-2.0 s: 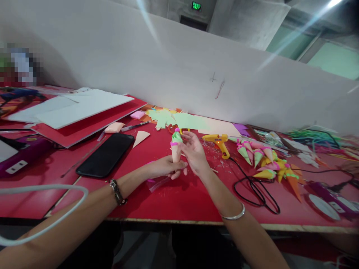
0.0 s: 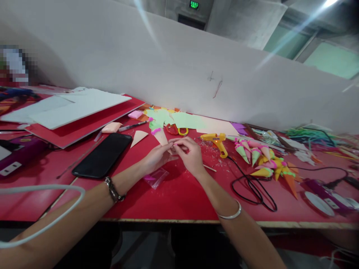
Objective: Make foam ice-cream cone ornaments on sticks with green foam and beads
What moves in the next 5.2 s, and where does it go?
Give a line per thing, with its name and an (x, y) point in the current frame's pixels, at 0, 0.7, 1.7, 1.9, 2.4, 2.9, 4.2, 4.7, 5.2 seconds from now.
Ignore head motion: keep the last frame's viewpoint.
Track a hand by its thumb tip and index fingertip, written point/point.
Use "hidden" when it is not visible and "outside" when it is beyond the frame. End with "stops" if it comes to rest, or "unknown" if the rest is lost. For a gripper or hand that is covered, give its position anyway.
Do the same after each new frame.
foam ice-cream cone with green swirl and pink trim: (159, 134) (175, 132) (178, 141) (174, 138) (167, 137) (172, 140) (174, 143) (174, 143) (178, 143)
left hand: (174, 144)/(180, 144) (168, 135)/(171, 148) (179, 147)/(179, 150) (177, 145)/(177, 146) (170, 145)/(174, 148) (172, 151)/(177, 153) (175, 154)/(178, 155) (174, 153)/(177, 159) (172, 144)/(178, 160)
right hand: (177, 145)/(173, 147) (182, 141)/(178, 138) (180, 143)/(179, 139) (178, 144)/(175, 142) (182, 141)/(181, 138) (181, 141)/(179, 140) (180, 141)/(182, 134) (178, 142)/(178, 134) (180, 141)/(179, 137)

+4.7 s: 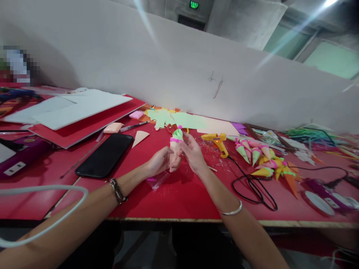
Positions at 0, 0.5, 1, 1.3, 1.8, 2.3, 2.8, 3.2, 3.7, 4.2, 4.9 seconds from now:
foam ice-cream cone with green swirl and pink trim: (176, 143) (177, 142) (169, 158) (174, 155) (177, 157) stops
small clear bag of pink clay: (157, 181) (157, 181) (157, 181) (157, 181) (157, 181) (157, 181) (153, 173) (157, 170) (155, 174) (159, 187) (167, 165)
left hand: (175, 153)/(178, 159) (173, 144)/(179, 160) (155, 182)/(164, 160) (159, 181)/(162, 163) (126, 151)/(114, 137) (144, 161)/(146, 140) (157, 178)/(158, 166) (158, 176)/(165, 157) (164, 183)/(168, 158) (167, 192)/(175, 169) (164, 161)/(166, 154)
right hand: (179, 142)/(179, 134) (181, 141)/(180, 137) (171, 154)/(171, 146) (173, 158)/(178, 147) (172, 172)/(179, 148) (171, 177)/(174, 161) (165, 186)/(166, 170) (168, 181)/(168, 165) (167, 189)/(165, 172) (156, 200)/(153, 185) (167, 182)/(164, 168)

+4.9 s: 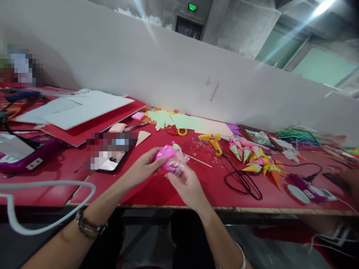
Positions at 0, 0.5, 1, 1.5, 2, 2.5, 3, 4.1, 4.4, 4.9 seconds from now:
small clear bag of pink clay: (171, 158) (166, 164) (147, 144) (148, 148) stops
small lump of pink clay: hidden hidden (175, 170) (170, 170) (174, 169) (165, 160) (157, 151) hidden hidden hidden
left hand: (167, 157)/(168, 151) (165, 153)/(163, 160) (139, 143)/(141, 145) (177, 169)/(179, 173) (175, 165)/(176, 174) (176, 165)/(173, 176) (160, 152)/(164, 153) (166, 155)/(168, 158) stops
right hand: (170, 174)/(167, 163) (166, 184)/(162, 180) (174, 174)/(172, 170) (173, 174)/(169, 168) (175, 172)/(171, 163) (178, 170)/(172, 166) (190, 160)/(189, 155) (190, 158)/(188, 154) (187, 160)/(187, 153) (187, 160)/(185, 156)

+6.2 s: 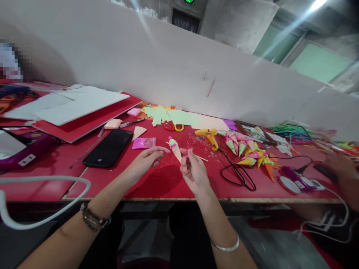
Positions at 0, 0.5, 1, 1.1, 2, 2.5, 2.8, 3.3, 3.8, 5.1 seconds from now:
foam ice-cream cone with green swirl and pink trim: (175, 149) (175, 149) (175, 149) (175, 149) (175, 149) (175, 149) (175, 149) (174, 148) (155, 146) (156, 168)
left hand: (164, 152)/(170, 151) (163, 151)/(168, 144) (161, 149)/(167, 148) (160, 150)/(165, 148) (160, 148)/(159, 155) (160, 149)/(162, 153) stops
right hand: (188, 151)/(182, 150) (183, 153)/(177, 154) (183, 153)/(177, 156) (182, 155)/(180, 150) (180, 155)/(179, 152) (185, 149)/(180, 148) (181, 148)/(182, 150) (180, 151)/(181, 155) (166, 154)/(159, 159) (163, 160)/(160, 158)

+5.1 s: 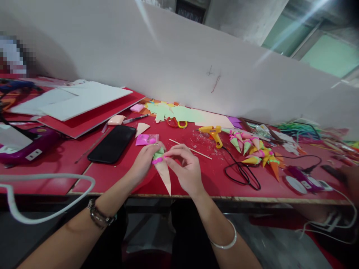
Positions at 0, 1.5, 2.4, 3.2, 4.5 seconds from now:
foam ice-cream cone with green swirl and pink trim: (162, 166) (164, 165) (163, 169) (165, 167) (173, 171)
left hand: (161, 144)/(162, 151) (160, 146)/(161, 152) (175, 172)/(172, 152) (176, 171)/(174, 157) (158, 145)/(166, 144)
right hand: (167, 158)/(164, 155) (167, 155)/(166, 150) (163, 167)/(158, 159) (160, 165)/(157, 162) (166, 172)/(160, 164)

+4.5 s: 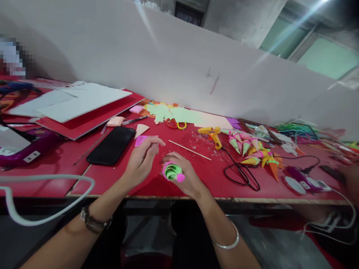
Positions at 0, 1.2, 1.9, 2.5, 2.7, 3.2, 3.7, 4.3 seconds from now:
foam ice-cream cone with green swirl and pink trim: (172, 172) (194, 151) (246, 139) hidden hidden hidden hidden hidden
small clear bag of pink clay: (142, 140) (142, 140) (142, 140) (142, 140) (142, 140) (142, 140) (153, 144) (169, 151)
left hand: (157, 146)/(165, 145) (163, 149)/(170, 147) (166, 155)/(171, 156) (169, 152)/(169, 139) (172, 151)/(168, 138) (160, 156)/(163, 137) (160, 149)/(158, 138) (175, 155)/(177, 140)
right hand: (165, 173)/(159, 166) (195, 167)/(196, 169) (238, 150)/(243, 152) (215, 150)/(216, 146) (172, 161)/(167, 152) (180, 148)/(172, 144) (178, 145)/(174, 143) (170, 149)/(169, 148)

